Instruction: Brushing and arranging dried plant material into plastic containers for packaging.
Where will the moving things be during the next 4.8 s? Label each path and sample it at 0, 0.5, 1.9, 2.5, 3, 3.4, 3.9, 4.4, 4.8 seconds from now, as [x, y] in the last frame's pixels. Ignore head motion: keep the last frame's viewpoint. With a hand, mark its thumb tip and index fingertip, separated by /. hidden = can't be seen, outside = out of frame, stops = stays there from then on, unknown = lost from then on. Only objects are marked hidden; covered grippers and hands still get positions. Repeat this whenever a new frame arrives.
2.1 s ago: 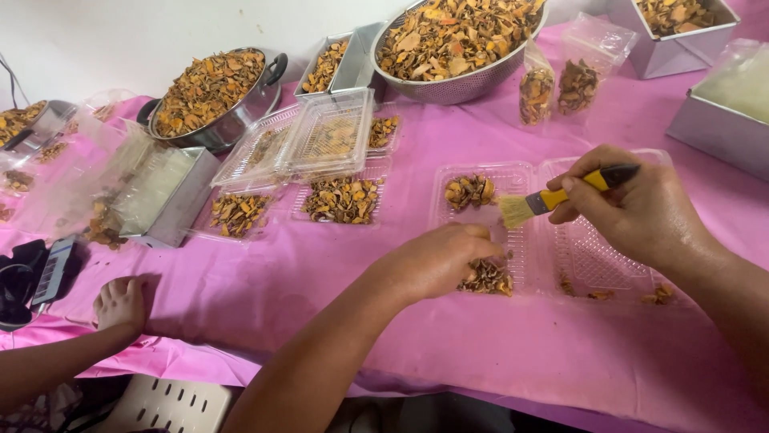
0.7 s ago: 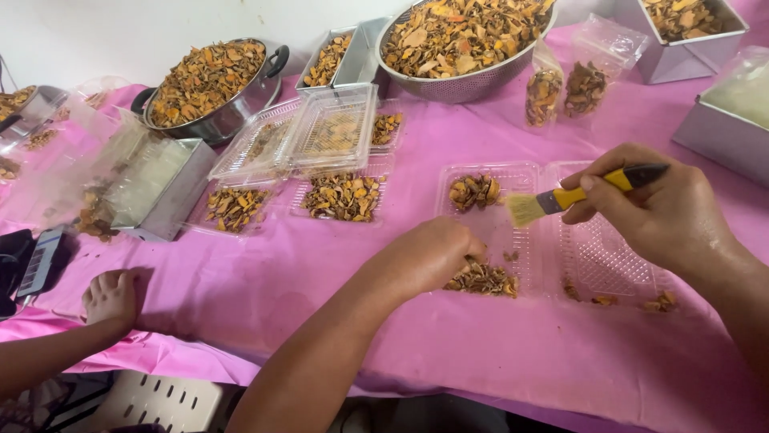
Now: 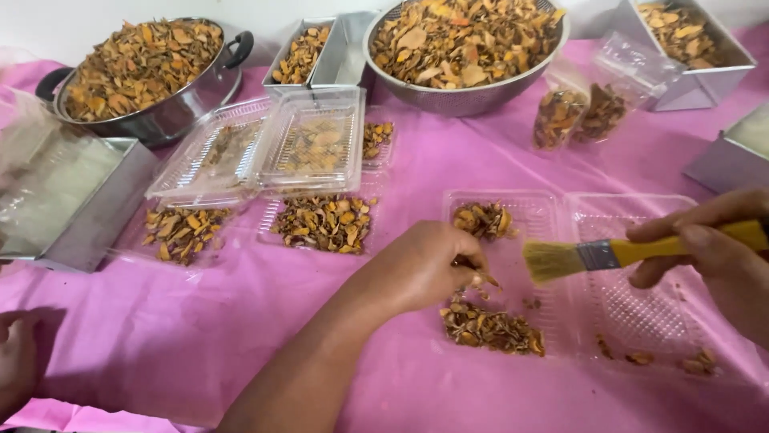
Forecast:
yellow-handled paintbrush: [643, 249] [616, 296] [609, 275] [663, 216] [643, 243] [628, 287] [656, 269] [625, 297] [638, 291]
pinch of dried orange-brown plant pieces: [483, 277] [484, 276] [504, 230] [512, 230] [507, 230] [503, 230] [501, 224] [503, 220] [515, 223]
left hand: [475, 277]/[485, 273] [486, 276]/[490, 276] [498, 244]/[508, 222] [498, 229]/[509, 213] [496, 233]/[507, 215] [500, 228]/[502, 221] [505, 225]/[502, 222] [505, 225]/[507, 214] [510, 225]/[518, 221]
right hand: [695, 234]/[676, 222] [645, 285]/[620, 287] [658, 236]/[658, 246] [724, 198]/[723, 205] [683, 226]/[669, 231] [646, 305]/[622, 268] [714, 295]/[698, 273] [652, 302]/[628, 288] [669, 277]/[656, 277]

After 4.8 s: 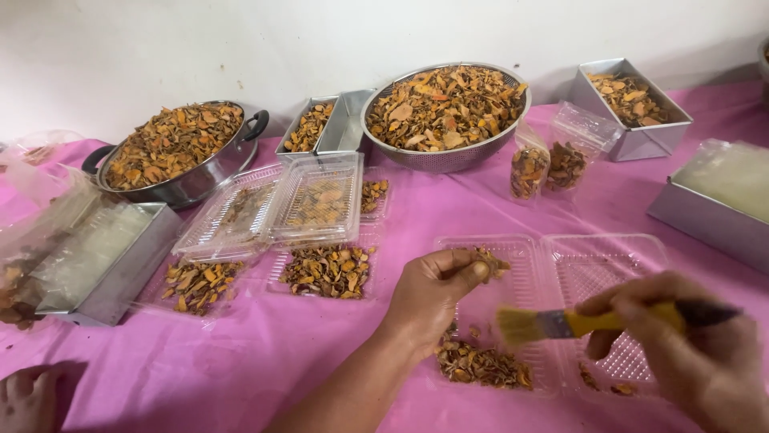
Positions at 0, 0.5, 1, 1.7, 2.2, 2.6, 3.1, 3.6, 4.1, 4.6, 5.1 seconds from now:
yellow-handled paintbrush: [601, 321] [610, 255] [656, 235] [636, 249] [630, 254] [630, 255] [633, 256] [595, 300] [578, 335] [604, 340] [599, 319]
pinch of dried orange-brown plant pieces: [493, 265] [498, 266] [478, 255] hidden hidden hidden hidden hidden hidden hidden hidden
pinch of dried orange-brown plant pieces: hidden hidden hidden hidden hidden hidden [475, 365] [477, 343] [472, 341] [480, 352] [477, 330]
left hand: [488, 267]/[496, 263] [493, 272]/[491, 258] [481, 244]/[479, 253] [436, 354]/[495, 350] [430, 369]/[457, 375] [426, 376]/[449, 389] [462, 363]/[497, 359] [475, 363]/[492, 334] [470, 362]/[467, 288] [482, 362]/[463, 283] [482, 344]/[461, 275]
right hand: [623, 307]/[615, 308] [656, 236]/[647, 250] [688, 212]/[690, 230] [661, 226]/[667, 233] [660, 228]/[656, 241] [655, 230]/[654, 242] [650, 233]/[660, 248] [607, 280]/[599, 292] [587, 321]/[561, 324] [614, 319]/[603, 331] [613, 285]/[610, 305]

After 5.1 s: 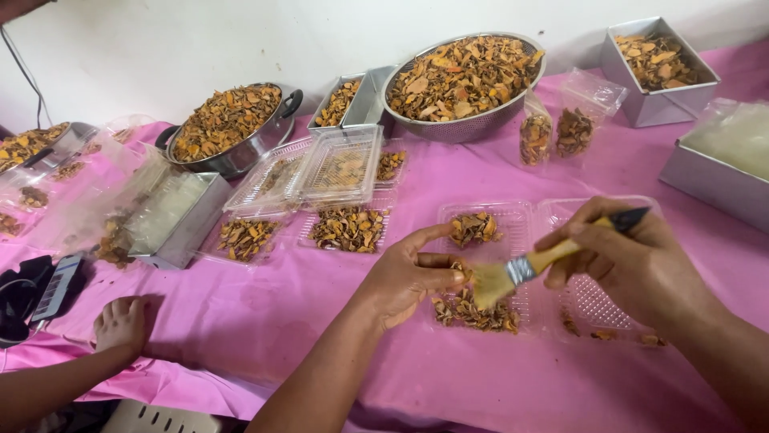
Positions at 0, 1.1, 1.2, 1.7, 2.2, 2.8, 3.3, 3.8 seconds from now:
yellow-handled paintbrush: [553, 255] [591, 209] [587, 213] [565, 235] [562, 237] stops
pinch of dried orange-brown plant pieces: [461, 272] [472, 218] hidden hidden hidden hidden hidden hidden
left hand: [461, 281]/[454, 227] [439, 225]/[478, 197] [450, 241]/[472, 230] [430, 308]/[456, 314] [439, 307]/[461, 316] [461, 312]/[485, 327] [450, 317]/[470, 326] [441, 303]/[493, 310]
right hand: [568, 227]/[562, 243] [607, 186]/[613, 201] [598, 192]/[602, 206] [568, 217]/[567, 230] [564, 221]/[566, 233] [565, 222]/[561, 237] [561, 223]/[559, 234] [557, 224]/[558, 232]

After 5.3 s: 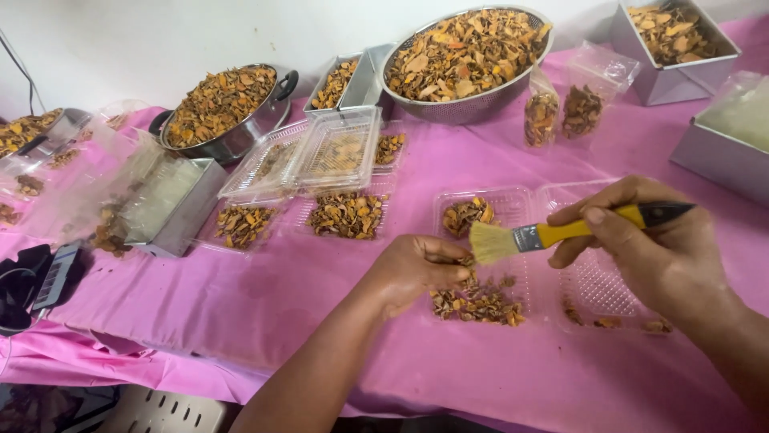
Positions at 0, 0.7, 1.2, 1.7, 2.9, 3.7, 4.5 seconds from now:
yellow-handled paintbrush: [570, 230] [571, 233] [560, 237] [586, 209] [571, 226] [569, 228] [564, 229]
pinch of dried orange-brown plant pieces: [466, 265] [459, 242] [461, 244] [452, 216] hidden hidden hidden
left hand: [468, 277]/[471, 257] [455, 250]/[456, 230] [458, 254]/[457, 236] [451, 226]/[447, 206] [457, 299]/[500, 295] [430, 297]/[469, 299] [420, 315]/[439, 327]
right hand: [587, 214]/[580, 222] [593, 215]/[586, 223] [583, 220]/[577, 222] [598, 191]/[596, 201] [568, 208]/[562, 222] [567, 216]/[563, 222] [561, 217]/[561, 224]

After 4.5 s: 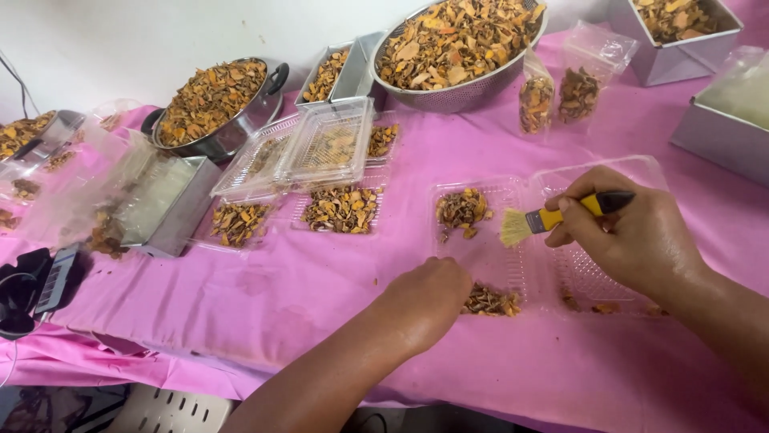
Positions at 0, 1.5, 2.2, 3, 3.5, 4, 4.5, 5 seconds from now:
yellow-handled paintbrush: [561, 215] [569, 214] [572, 225] [574, 202] [578, 207] [599, 185] [577, 201] [567, 204]
pinch of dried orange-brown plant pieces: hidden hidden [477, 227] [478, 219] [479, 218] [463, 198] hidden hidden
left hand: [417, 307]/[436, 319] [464, 286]/[499, 281] [472, 235]/[485, 215] [472, 222]/[482, 203] [474, 224]/[487, 204] [465, 200]/[470, 182] [464, 197]/[465, 212] [478, 224]/[476, 232]
right hand: [558, 204]/[558, 211] [578, 198]/[576, 205] [617, 215]/[599, 210] [606, 194]/[597, 201] [610, 191]/[589, 198] [613, 164]/[615, 177] [585, 186]/[578, 193] [575, 190]/[570, 194]

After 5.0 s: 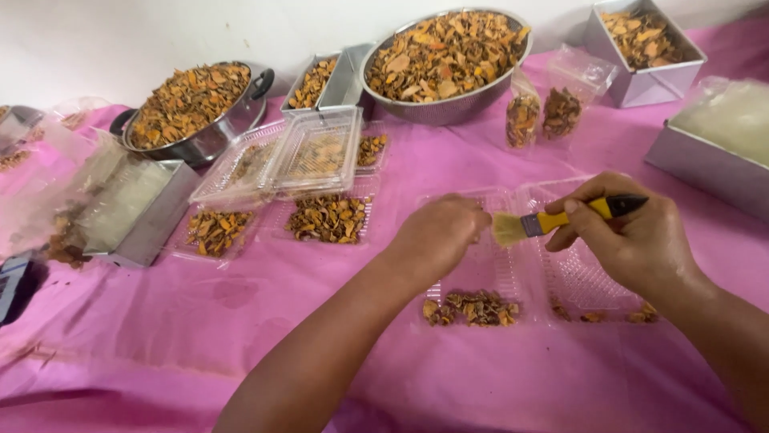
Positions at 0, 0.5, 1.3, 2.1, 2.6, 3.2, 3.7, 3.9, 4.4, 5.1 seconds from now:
yellow-handled paintbrush: [561, 219] [560, 223] [543, 296] [544, 274] [567, 262] [563, 239] [596, 196] [576, 212] [572, 214] [560, 221]
pinch of dried orange-brown plant pieces: hidden hidden [456, 290] [456, 293] [459, 269] [455, 256] [476, 202] [477, 205] hidden hidden
left hand: [471, 237]/[470, 244] [471, 318]/[509, 321] [454, 299]/[462, 282] [458, 306]/[462, 288] [456, 269]/[459, 256] [452, 256]/[455, 240] [469, 200]/[490, 191] [465, 206]/[479, 217] [465, 243]/[483, 243] [469, 305]/[511, 312]
right hand: [569, 205]/[564, 209] [565, 211]/[562, 216] [552, 283]/[531, 288] [552, 248]/[543, 263] [586, 241]/[567, 247] [589, 229]/[577, 233] [609, 177]/[614, 187] [581, 192]/[586, 200] [579, 194]/[583, 204] [569, 204]/[571, 214]

